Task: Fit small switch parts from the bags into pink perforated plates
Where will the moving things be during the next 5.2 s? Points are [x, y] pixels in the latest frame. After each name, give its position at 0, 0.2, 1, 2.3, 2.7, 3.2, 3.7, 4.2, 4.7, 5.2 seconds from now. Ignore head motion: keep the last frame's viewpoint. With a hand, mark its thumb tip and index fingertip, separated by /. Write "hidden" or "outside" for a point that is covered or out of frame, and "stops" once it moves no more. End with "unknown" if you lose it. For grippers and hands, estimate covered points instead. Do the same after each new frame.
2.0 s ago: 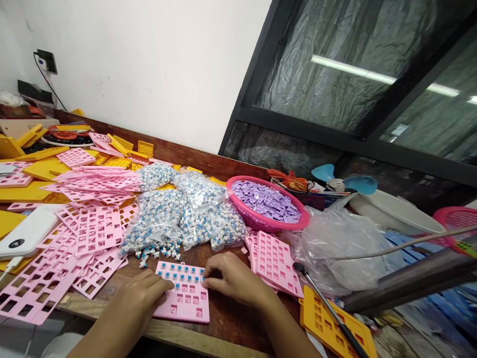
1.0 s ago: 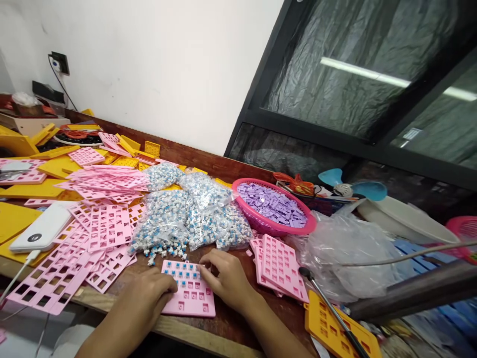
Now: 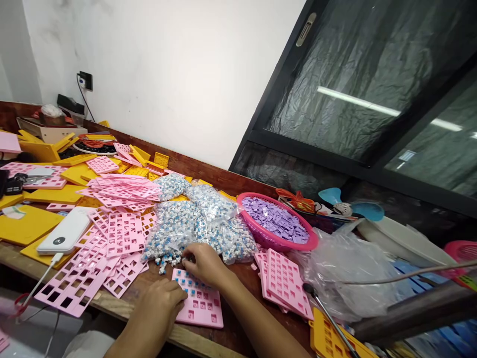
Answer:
left hand: [179, 295]/[186, 302] [176, 296]/[181, 306] [179, 299]/[184, 306] [160, 274]/[166, 272] [162, 272]/[172, 264] [173, 303]/[178, 301] [178, 313]/[182, 320] [177, 307]/[181, 315] [168, 329]/[179, 324] [169, 299]/[173, 292]
right hand: [187, 263]/[182, 260] [196, 271]/[189, 270] [206, 297]/[201, 293] [199, 270]/[195, 268] [190, 265]/[186, 264] [217, 311]/[209, 305] [212, 298]/[208, 294] [212, 294]/[207, 290] [212, 308]/[203, 298] [180, 256]/[178, 258]

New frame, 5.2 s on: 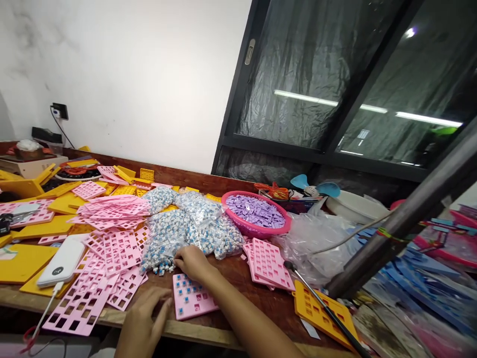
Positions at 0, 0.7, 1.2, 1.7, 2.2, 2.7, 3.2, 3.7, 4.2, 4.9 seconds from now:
pink perforated plate: [195, 295] [195, 295] [200, 293] [200, 292] [199, 293] [199, 293] [205, 278] [216, 268] [222, 271] [224, 295]
left hand: [169, 298]/[172, 293] [164, 276]/[165, 278] [200, 295]/[206, 301] [201, 294]/[204, 299] [199, 299]/[202, 300] [196, 308]/[193, 275] [193, 288]/[202, 263] [197, 275]/[202, 252] [176, 275]/[181, 275] [170, 273]/[176, 268]
right hand: [175, 262]/[174, 264] [174, 272]/[174, 269] [219, 286]/[218, 287] [219, 289]/[216, 288] [219, 289]/[217, 289] [218, 290]/[216, 291] [222, 253]/[215, 261] [231, 276]/[215, 259] [231, 255]/[222, 272] [218, 268]/[219, 279]

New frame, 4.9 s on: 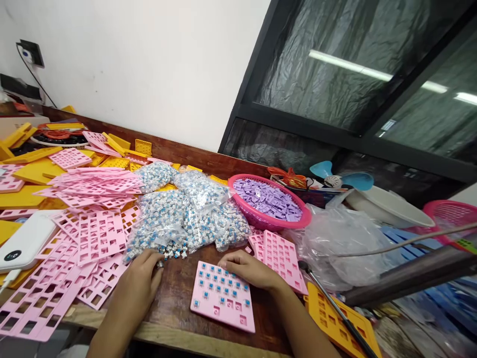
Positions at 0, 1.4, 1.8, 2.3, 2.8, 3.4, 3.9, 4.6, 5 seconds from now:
pink perforated plate: [223, 295] [197, 292] [198, 290] [194, 290] [194, 288] [191, 289] [188, 290] [187, 293] [190, 295]
left hand: [159, 266]/[166, 260] [191, 302]/[201, 299] [198, 306]/[207, 311] [194, 308]/[202, 312] [196, 307]/[197, 313] [189, 306]/[198, 307] [179, 304]/[190, 304] [179, 308]/[192, 311] [180, 312]/[184, 316]
right hand: [219, 265]/[218, 276] [224, 299]/[226, 300] [216, 297]/[221, 299] [208, 301]/[211, 301] [209, 297]/[213, 302] [204, 299]/[206, 296] [201, 297]/[204, 295] [201, 305]/[203, 312] [187, 257]/[184, 255]

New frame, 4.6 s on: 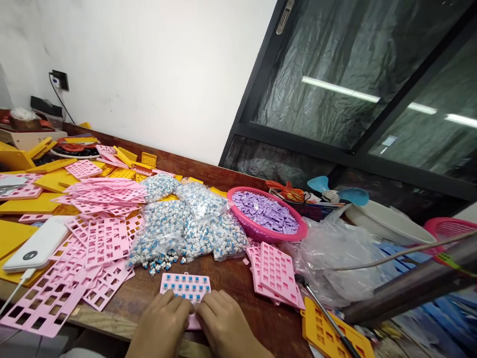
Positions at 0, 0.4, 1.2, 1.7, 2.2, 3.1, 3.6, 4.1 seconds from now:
left hand: [177, 314]/[189, 318] [178, 317]/[182, 322] [152, 276]/[158, 273] [161, 283]/[164, 277] [208, 313]/[210, 325] [199, 302]/[203, 310] [201, 304]/[203, 311] [193, 331]/[202, 310]
right hand: [198, 312]/[200, 319] [187, 265]/[183, 263] [210, 322]/[208, 321] [208, 323]/[206, 329] [213, 324]/[207, 327] [206, 316]/[204, 321] [213, 342]/[205, 320] [269, 297]/[277, 279]

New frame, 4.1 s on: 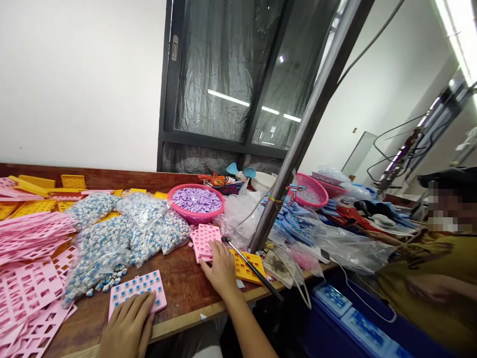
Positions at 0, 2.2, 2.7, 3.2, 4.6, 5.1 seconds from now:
pink perforated plate: [209, 242] [179, 282] [153, 288] [150, 289] [156, 288] [156, 288]
right hand: [203, 259]/[206, 245] [178, 302]/[182, 282] [155, 297]/[151, 288] [123, 275]/[121, 271] [139, 279]/[140, 276] [144, 276]/[141, 276]

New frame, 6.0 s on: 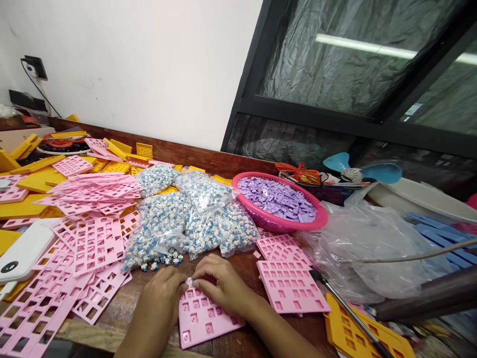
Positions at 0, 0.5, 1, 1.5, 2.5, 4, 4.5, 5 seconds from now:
pink perforated plate: [209, 312] [207, 311] [209, 309] [205, 309] [202, 298] [200, 304] [199, 304] [202, 301]
small blue and white switch: [191, 282] [189, 282] [190, 286] [175, 284] stops
left hand: [184, 281]/[190, 285] [183, 282]/[190, 286] [182, 292]/[189, 284] [147, 268]/[157, 260] [174, 284]/[182, 278] [173, 288]/[178, 291] [177, 294]/[182, 295] [174, 289]/[180, 291]
right hand: [195, 282]/[193, 284] [192, 282]/[193, 284] [195, 285]/[191, 281] [174, 267]/[170, 262] [197, 274]/[193, 274] [192, 282]/[189, 275] [193, 279]/[189, 272] [185, 260]/[183, 260]

